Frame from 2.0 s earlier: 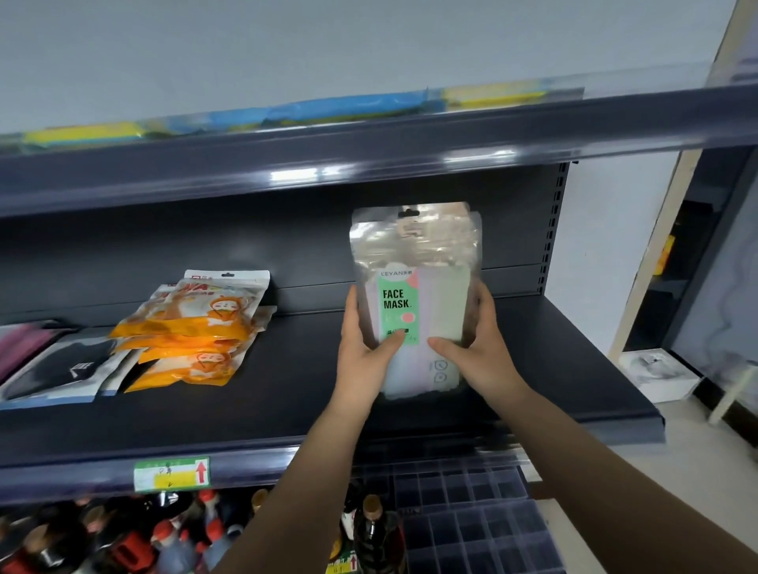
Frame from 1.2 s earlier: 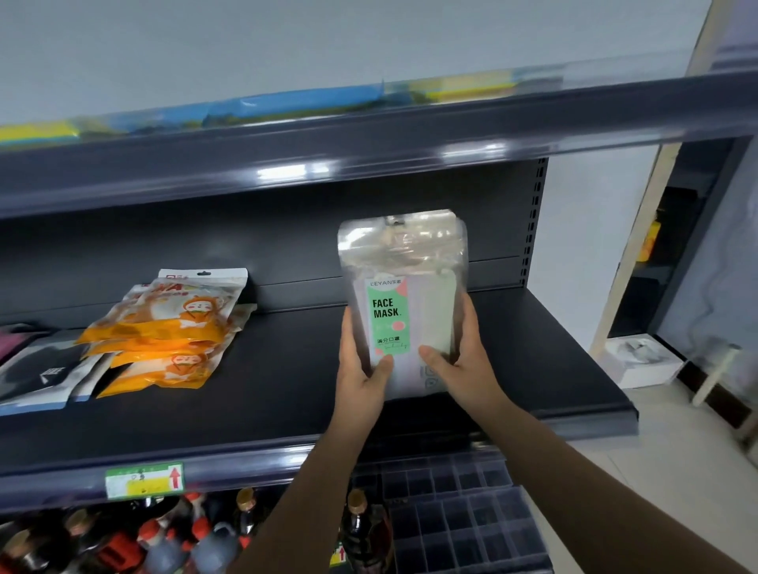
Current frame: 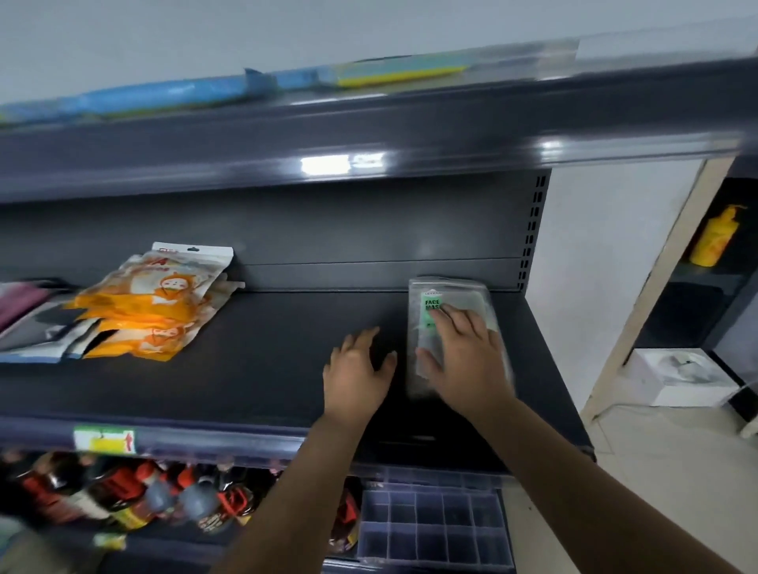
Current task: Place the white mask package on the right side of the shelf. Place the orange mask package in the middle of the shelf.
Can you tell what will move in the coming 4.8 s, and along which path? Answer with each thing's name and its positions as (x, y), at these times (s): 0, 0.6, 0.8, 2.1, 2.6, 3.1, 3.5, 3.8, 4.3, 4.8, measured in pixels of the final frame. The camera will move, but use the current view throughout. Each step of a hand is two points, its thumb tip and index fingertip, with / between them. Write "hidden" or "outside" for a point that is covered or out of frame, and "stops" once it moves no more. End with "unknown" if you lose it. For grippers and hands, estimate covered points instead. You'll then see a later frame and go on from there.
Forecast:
stack of clear white face mask packages with green label: (455, 336) (450, 300) stops
stack of black mask packages: (47, 331) (47, 331) (47, 331) (34, 318) (17, 316) (12, 316) outside outside outside outside
left hand: (391, 351)/(375, 325) (44, 427)/(23, 390) outside outside/(5, 331) outside/(3, 335) outside outside outside outside outside
right hand: (420, 345)/(430, 310) (77, 403)/(99, 352) outside/(28, 366) (51, 337)/(93, 332) (23, 324)/(63, 327) (41, 329)/(75, 327) (26, 333)/(46, 321) (21, 344)/(31, 316) outside/(32, 285) outside/(15, 300)

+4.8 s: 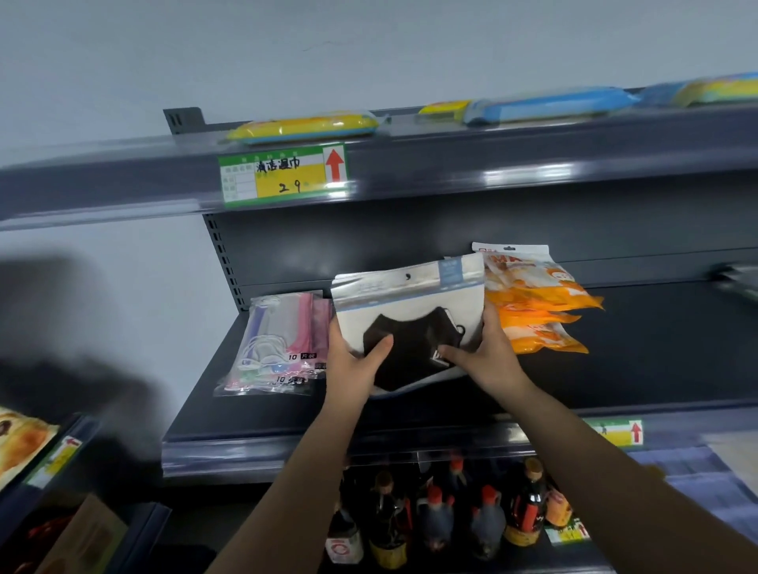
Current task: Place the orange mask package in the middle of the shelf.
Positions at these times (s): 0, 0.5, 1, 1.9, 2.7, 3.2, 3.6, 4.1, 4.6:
stack of black mask packages: (410, 328) (435, 337) (568, 300) (637, 320) (639, 334) (636, 324) (630, 310) stops
left hand: (389, 342)/(360, 308) (433, 367)/(396, 320) (602, 347)/(565, 282) (696, 373)/(643, 309) (717, 368)/(689, 322) (694, 339)/(673, 305) (546, 369)/(503, 345) (299, 386)/(268, 355) (256, 345)/(237, 338)
right hand: (438, 352)/(462, 298) (476, 365)/(499, 305) (658, 325)/(680, 262) (745, 368)/outside (730, 371)/(701, 323) (709, 340)/(687, 303) (579, 364)/(552, 326) (350, 381)/(350, 343) (295, 340)/(340, 321)

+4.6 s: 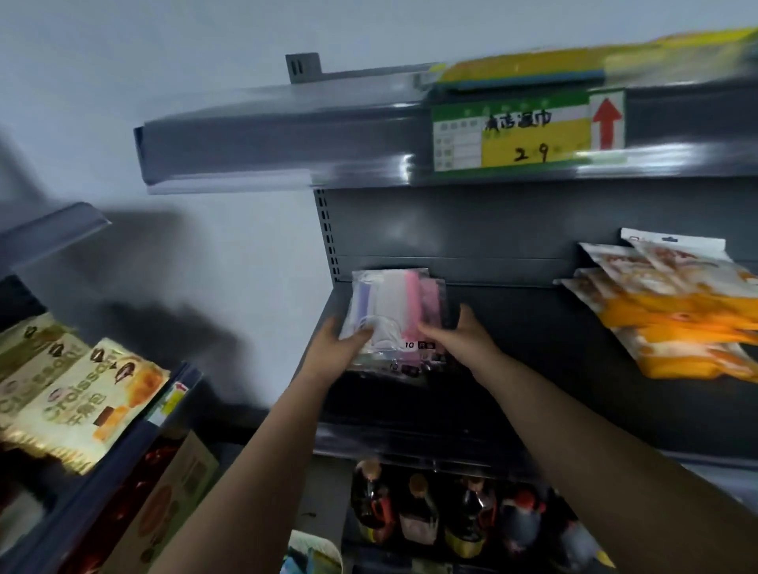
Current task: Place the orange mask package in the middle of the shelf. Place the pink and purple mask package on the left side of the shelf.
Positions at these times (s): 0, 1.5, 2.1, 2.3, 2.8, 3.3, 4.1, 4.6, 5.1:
stack of pink and purple mask packages: (392, 320) (446, 283) (452, 310) (452, 308) (443, 303) (454, 304) (443, 330) (452, 323) (446, 327)
left hand: (371, 327)/(346, 315) (448, 342)/(386, 268) (448, 288)/(394, 222) (449, 297)/(397, 229) (446, 362)/(412, 298) (454, 366)/(404, 308) (432, 340)/(419, 328) (444, 320)/(427, 301) (612, 287)/(574, 256)
right hand: (411, 326)/(452, 307) (451, 340)/(512, 250) (451, 307)/(542, 219) (452, 319)/(529, 230) (448, 380)/(500, 290) (456, 378)/(502, 297) (452, 343)/(487, 325) (465, 330)/(501, 312) (662, 291)/(674, 264)

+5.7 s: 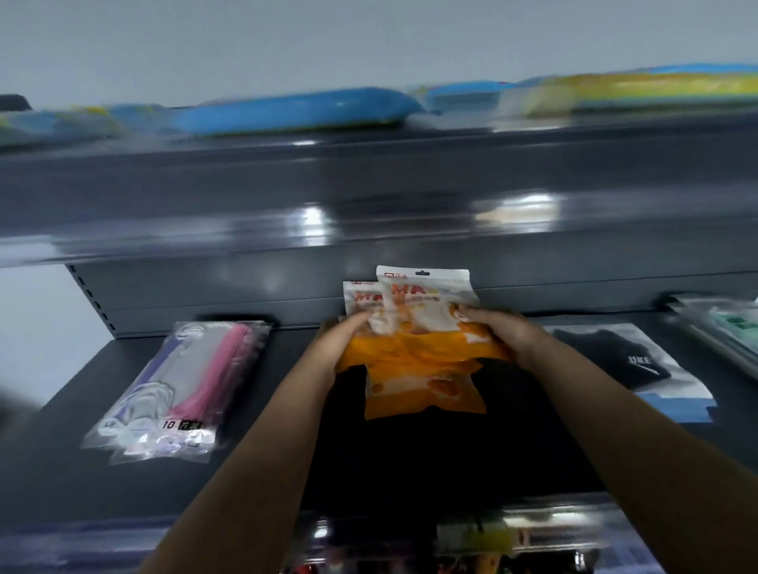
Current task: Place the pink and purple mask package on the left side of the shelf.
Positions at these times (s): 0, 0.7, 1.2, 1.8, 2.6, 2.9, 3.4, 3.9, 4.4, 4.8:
stack of orange mask packages: (417, 341) (418, 339) (418, 339) (418, 338) (419, 322) (422, 351) (426, 382) (426, 382) (426, 378) (419, 369)
left hand: (383, 301)/(361, 319) (390, 306)/(377, 316) (390, 301)/(387, 321) (389, 287)/(383, 327) (401, 339)/(335, 265) (398, 388)/(344, 294) (420, 396)/(348, 289) (402, 407)/(372, 327) (396, 416)/(366, 336) (412, 422)/(387, 363)
right hand: (445, 313)/(468, 322) (451, 293)/(449, 318) (442, 291)/(436, 318) (455, 278)/(450, 318) (448, 320)/(450, 283) (456, 378)/(457, 296) (454, 391)/(501, 282) (455, 420)/(462, 312) (456, 431)/(456, 331) (449, 422)/(452, 330)

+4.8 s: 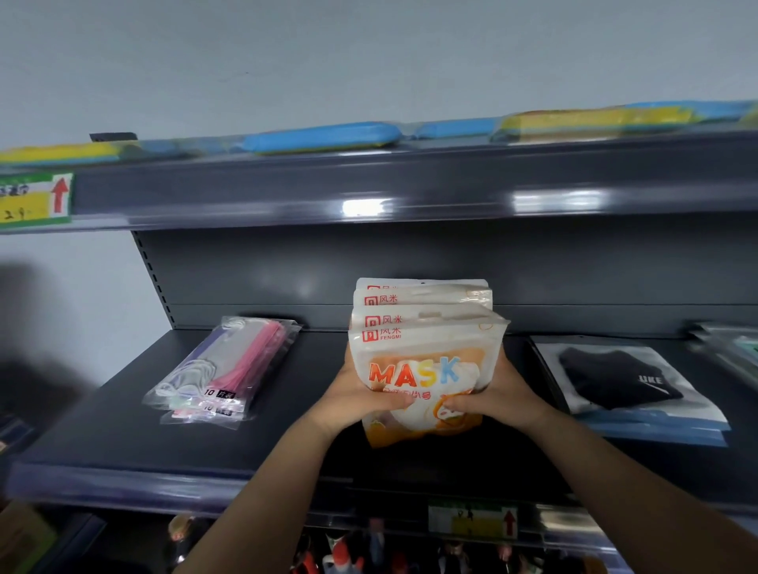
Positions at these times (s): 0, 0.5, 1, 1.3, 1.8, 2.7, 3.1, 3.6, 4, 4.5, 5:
stack of orange mask packages: (424, 363) (406, 360) (388, 341) (388, 343) (380, 338) (390, 341) (394, 342) (392, 340) (392, 343) (393, 340) (393, 335)
left hand: (412, 407)/(397, 359) (390, 397)/(379, 347) (356, 306)/(368, 336) (361, 319)/(370, 341) (367, 319)/(362, 306) (373, 357)/(346, 329) (382, 375)/(359, 347) (379, 371)/(354, 338) (370, 379)/(356, 354) (368, 378)/(348, 344) (396, 355)/(387, 307)
right hand: (447, 413)/(458, 333) (421, 407)/(435, 330) (400, 336)/(400, 343) (387, 312)/(454, 292) (360, 354)/(375, 302) (399, 386)/(466, 328) (428, 378)/(454, 350) (399, 423)/(418, 401) (397, 428)/(415, 424) (402, 409)/(402, 398) (397, 366)/(408, 314)

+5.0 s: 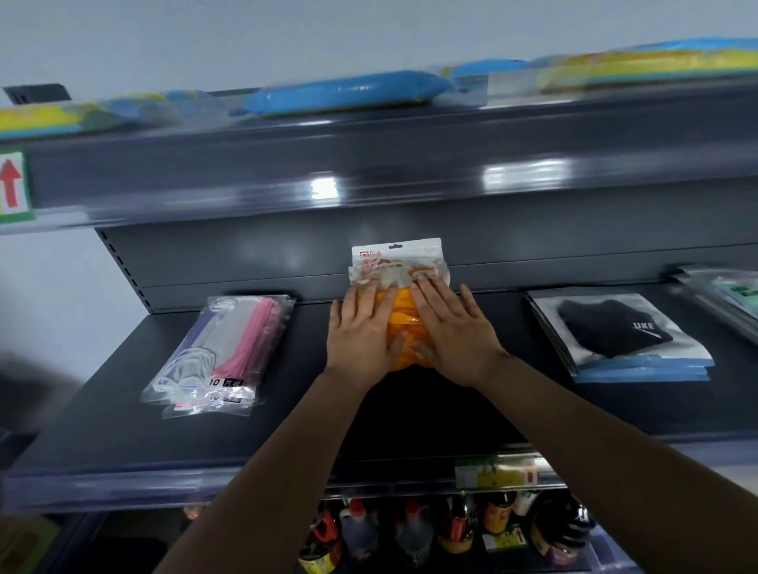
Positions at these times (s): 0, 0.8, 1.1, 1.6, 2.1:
left hand: (407, 325)/(392, 276) (380, 324)/(332, 305) (379, 261)/(359, 273) (363, 294)/(363, 290) (361, 294)/(365, 293)
right hand: (410, 336)/(414, 282) (440, 325)/(474, 297) (437, 263)/(431, 279) (449, 281)/(430, 294) (454, 286)/(426, 301)

